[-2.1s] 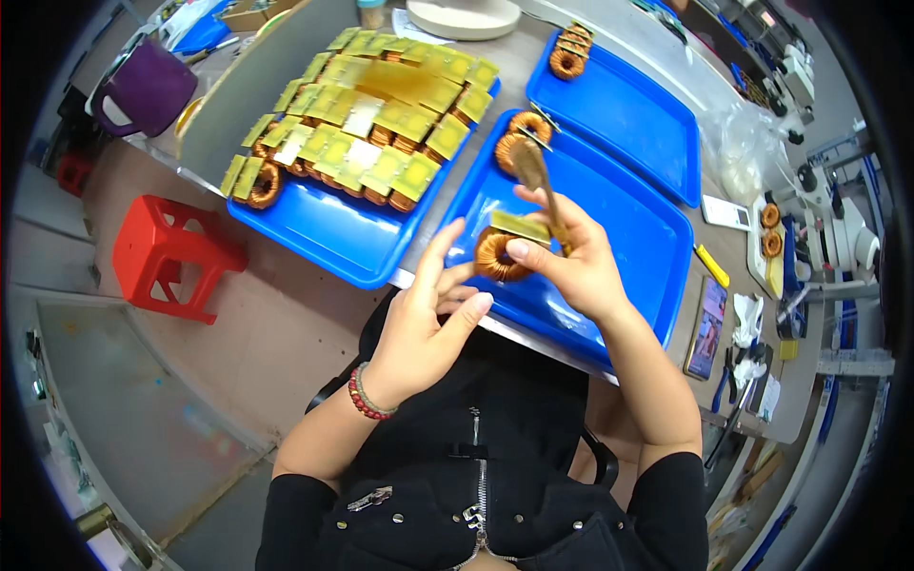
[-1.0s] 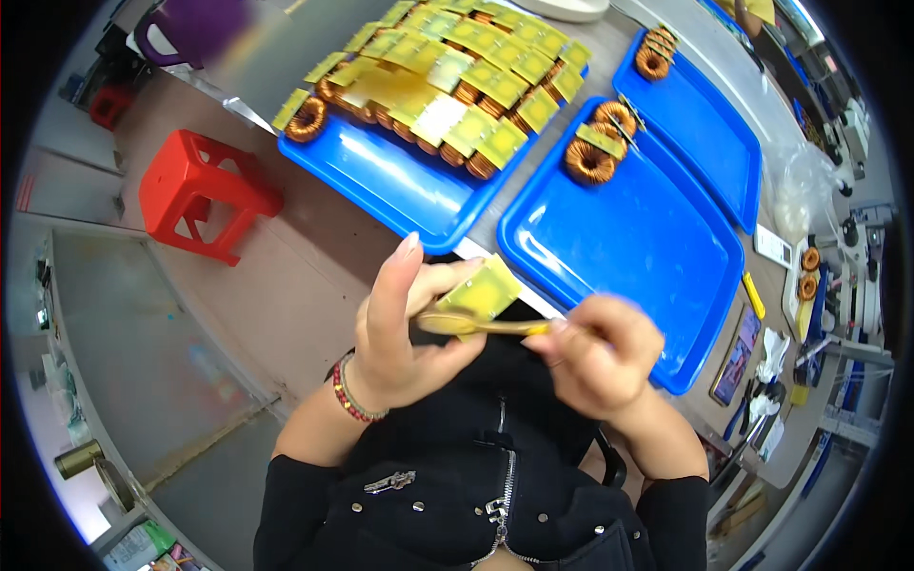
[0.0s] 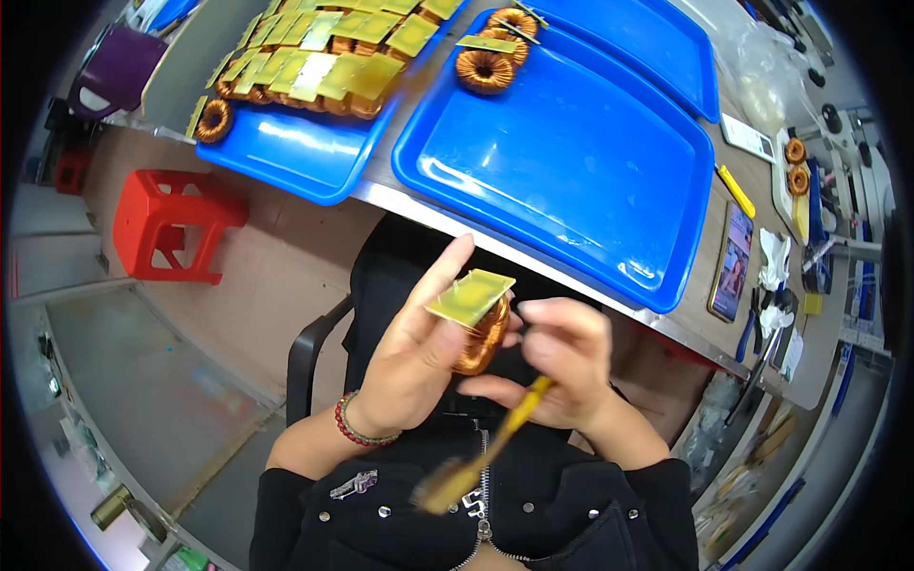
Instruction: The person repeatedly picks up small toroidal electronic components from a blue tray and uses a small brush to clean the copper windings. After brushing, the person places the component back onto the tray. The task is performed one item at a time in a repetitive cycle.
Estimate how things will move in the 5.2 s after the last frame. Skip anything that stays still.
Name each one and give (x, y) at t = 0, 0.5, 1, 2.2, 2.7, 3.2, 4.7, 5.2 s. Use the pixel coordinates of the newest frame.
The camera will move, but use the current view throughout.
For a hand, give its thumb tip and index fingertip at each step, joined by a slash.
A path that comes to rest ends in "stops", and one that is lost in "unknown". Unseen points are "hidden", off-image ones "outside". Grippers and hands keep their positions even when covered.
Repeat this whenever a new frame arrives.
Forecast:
small yellow-handled brush: (497, 440) (748, 389) (728, 329) (739, 381) (677, 437) (659, 440) (755, 326) (735, 321)
blue-handled pliers: (750, 323) (750, 323) (751, 317) (780, 350) (726, 390) (709, 396) (781, 311) (754, 343)
smartphone with lit screen: (731, 261) (731, 261) (731, 261) (731, 261) (731, 261) (731, 261) (731, 261) (744, 282)
copper toroidal coil with yellow board: (474, 323) (588, 317) (697, 333) (688, 344) (656, 372) (606, 383) (600, 336) (563, 319)
left hand: (453, 323)/(473, 247) (513, 267)/(557, 249) (663, 342)/(648, 258) (645, 380)/(660, 305) (609, 399)/(650, 339) (569, 405)/(611, 351) (549, 364)/(557, 322) (493, 269)/(551, 256)
right hand: (477, 380)/(506, 339) (755, 367)/(748, 366) (734, 331)/(758, 326) (733, 354)/(762, 321) (688, 399)/(707, 364) (680, 399)/(684, 365) (747, 326)/(773, 334) (717, 315)/(756, 323)

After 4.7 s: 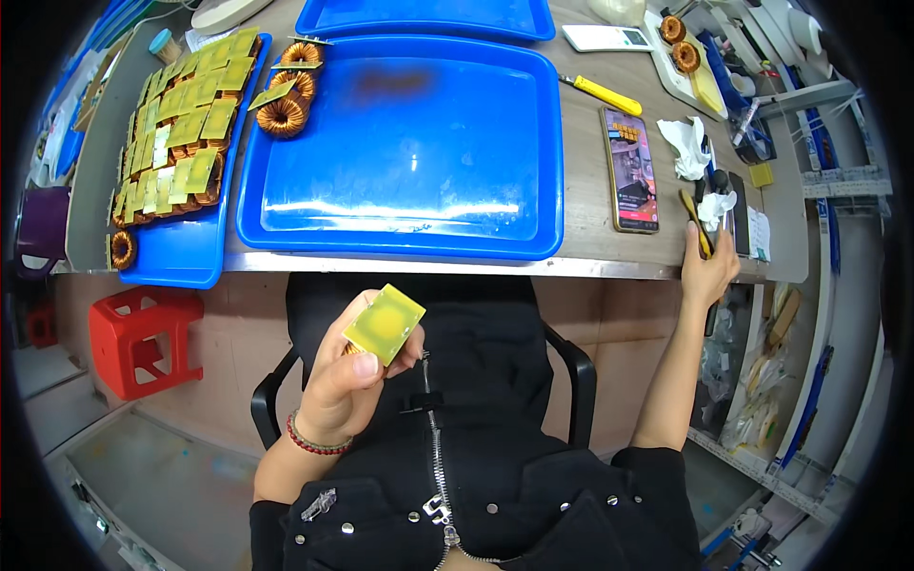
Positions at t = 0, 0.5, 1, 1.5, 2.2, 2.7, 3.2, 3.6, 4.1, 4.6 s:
small yellow-handled brush: (698, 226) (670, 229) (469, 292) (462, 278) (449, 439) (440, 373) (523, 241) (526, 246) (523, 252) (460, 304)
blue-handled pliers: (704, 200) (678, 249) stops
smartphone with lit screen: (630, 168) (661, 186) (653, 184) stops
copper toroidal coil with yellow board: (383, 328) (368, 320) (371, 336) (351, 336) (352, 331) (351, 326) (362, 335) (358, 340) (359, 342) (351, 337)
left hand: (368, 365)/(403, 316) (318, 294)/(381, 256) (305, 312)/(378, 271) (301, 321)/(351, 278) (292, 313)/(347, 271) (309, 308)/(347, 269) (295, 305)/(372, 265) (312, 327)/(364, 267) (308, 334)/(351, 267) (290, 323)/(352, 273)
right hand: (688, 229)/(723, 226) (645, 231)/(696, 223) (496, 297)/(510, 299) (487, 294)/(504, 299) (457, 431)/(472, 381) (448, 381)/(468, 338) (536, 257)/(546, 247) (534, 265)/(547, 251) (535, 274)/(544, 260) (480, 312)/(481, 313)

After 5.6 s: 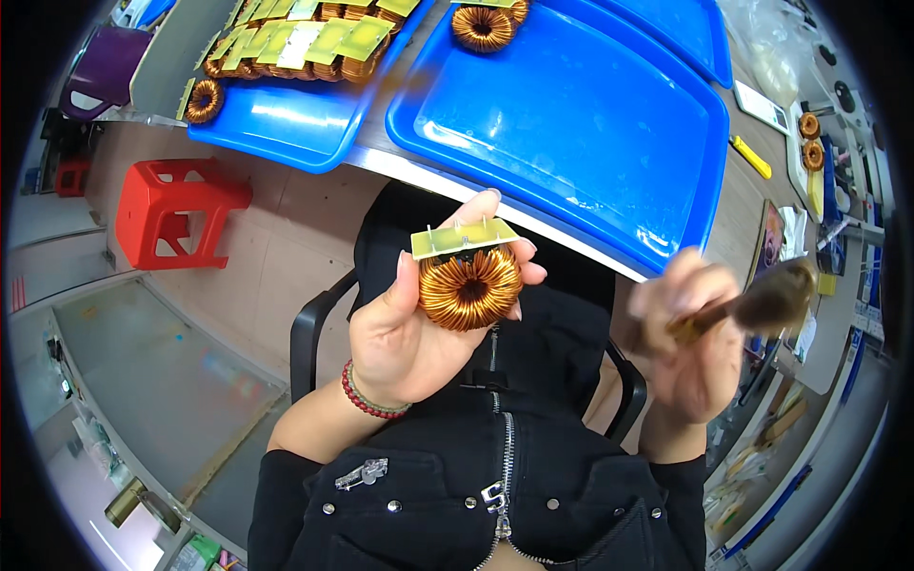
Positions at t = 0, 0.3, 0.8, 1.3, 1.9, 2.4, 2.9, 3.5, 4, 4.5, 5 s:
small yellow-handled brush: (728, 311) (528, 279) (566, 251) (585, 207) (549, 74) (470, 62) (518, 37) (599, 239) (564, 285) (523, 223) (544, 219)
copper toroidal coil with yellow board: (467, 278) (466, 272) (445, 268) (480, 245) (470, 102) (475, 40) stops
copper toroidal coil with yellow board: (201, 100) (201, 100) (201, 100) (201, 100) (201, 100) (207, 111) (223, 147) (382, 266) (440, 287) (423, 256) (408, 255)
left hand: (390, 243)/(486, 194) (440, 273)/(478, 189) (382, 220)/(450, 188) (396, 212)/(529, 214) (469, 149)/(431, 33) (218, 99)/(189, 114) (258, 148)/(197, 128) (412, 289)/(307, 171) (433, 287)/(393, 196) (445, 303)/(404, 210) (349, 257)/(412, 191)
right hand: (714, 328)/(687, 296) (580, 319)/(525, 334) (589, 266)/(606, 259) (486, 307)/(509, 191) (477, 129)/(489, 71) (472, 70)/(514, 25) (500, 60)/(555, 5) (515, 310)/(548, 202) (460, 349)/(474, 228) (505, 295)/(548, 196) (567, 244)/(583, 216)

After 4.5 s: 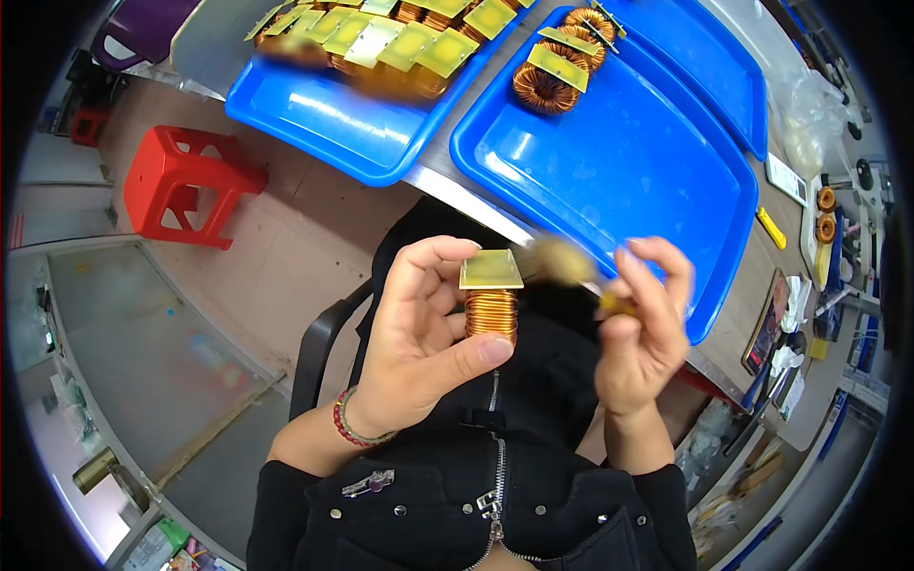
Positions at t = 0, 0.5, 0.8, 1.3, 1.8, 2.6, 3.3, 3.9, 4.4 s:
small yellow-handled brush: (588, 283) (596, 276) (580, 338) (563, 296) (575, 301) (587, 282) (613, 272) (561, 196) (516, 155)
copper toroidal coil with yellow board: (491, 300) (475, 295) (474, 301) (463, 282) (461, 283) (485, 259) (483, 262) (506, 221) (537, 102)
left hand: (505, 348)/(473, 248) (418, 290)/(477, 226) (411, 287)/(481, 231) (493, 311)/(399, 201) (492, 316)/(408, 184) (410, 223)/(477, 189) (408, 238)/(478, 194) (488, 212)/(500, 143) (458, 84)/(448, 32)
right hand: (558, 346)/(615, 262) (610, 301)/(635, 281) (603, 343)/(618, 338) (583, 309)/(597, 292) (592, 305)/(604, 295) (611, 288)/(628, 267) (632, 282)/(641, 258) (516, 254)/(515, 164) (536, 134)/(560, 86)

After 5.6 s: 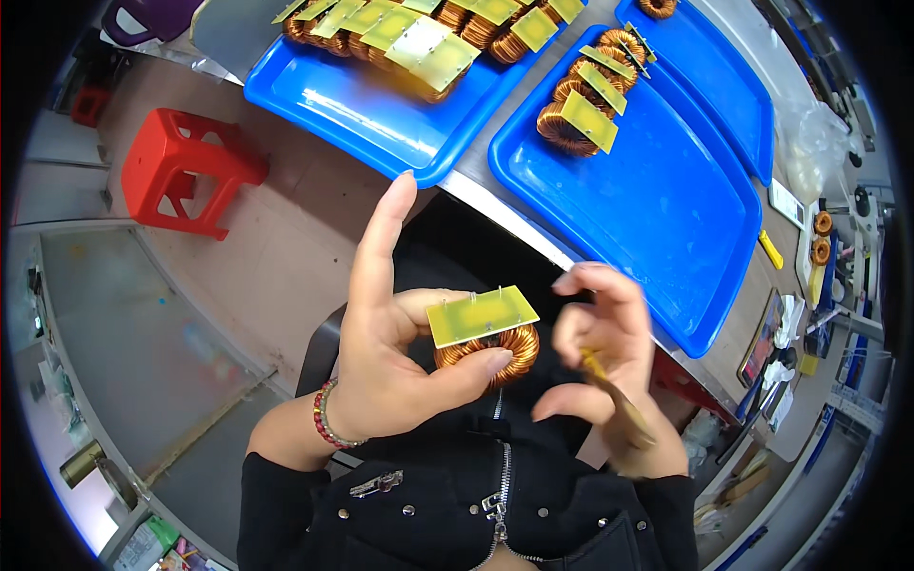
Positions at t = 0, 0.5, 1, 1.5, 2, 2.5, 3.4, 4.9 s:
small yellow-handled brush: (611, 395) (609, 417) (532, 429) (588, 360) (619, 277) (600, 288) (611, 301) (551, 194)
copper toroidal coil with yellow board: (486, 337) (524, 347) (520, 315) (492, 311) (485, 307) (473, 295) (472, 259) (576, 164)
left hand: (494, 358)/(399, 196) (519, 362)/(479, 260) (511, 360)/(494, 234) (433, 283)/(490, 240) (420, 272)/(505, 243) (508, 329)/(404, 222) (395, 226)/(471, 192) (462, 96)/(416, 50)
right hand: (536, 412)/(580, 269) (487, 409)/(565, 300) (507, 365)/(556, 319) (602, 342)/(618, 335) (639, 292)/(654, 279) (623, 297)/(633, 283) (627, 321)/(635, 305) (570, 187)/(595, 146)

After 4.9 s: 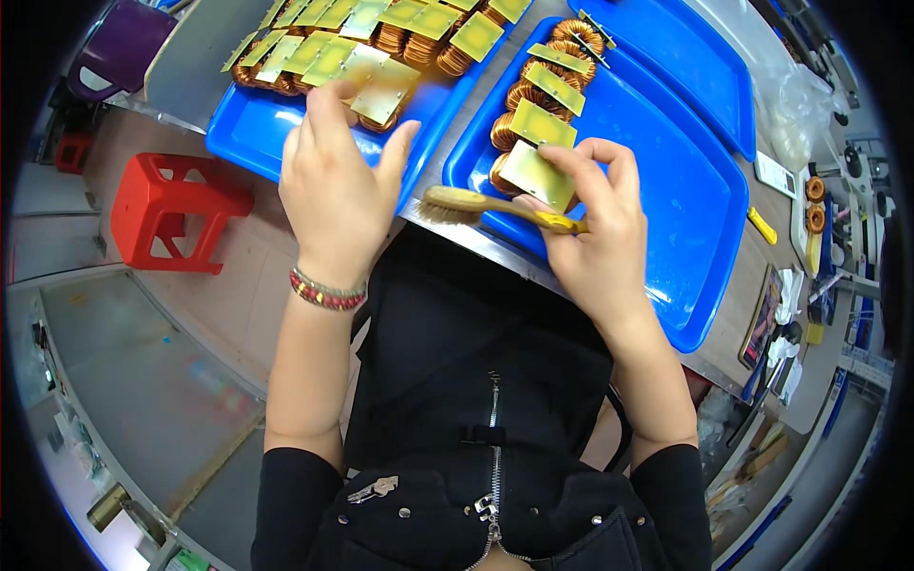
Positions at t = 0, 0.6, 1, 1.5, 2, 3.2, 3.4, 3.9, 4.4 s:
small yellow-handled brush: (511, 210) (558, 206) (568, 318) (574, 434) (547, 465) (554, 377) (586, 384) (540, 423) (538, 385)
copper toroidal coil with yellow board: (531, 177) (506, 162) stops
copper toroidal coil with yellow board: (383, 98) (385, 174) (445, 333) (504, 381) (513, 362) (480, 341) (469, 333) (470, 334) (481, 344)
left hand: (407, 122)/(352, 85) (396, 192)/(355, 151) (439, 357)/(420, 321) (497, 391)/(424, 307) (529, 410)/(492, 272) (407, 336)/(469, 252) (402, 324)/(454, 247) (447, 359)/(446, 253) (508, 351)/(420, 282)
right hand: (532, 198)/(552, 153) (566, 221)/(622, 155) (590, 319)/(610, 315) (503, 451)/(534, 315) (495, 424)/(548, 356) (569, 387)/(595, 383) (609, 388)/(641, 389) (574, 419)/(584, 407) (565, 387)/(582, 392)

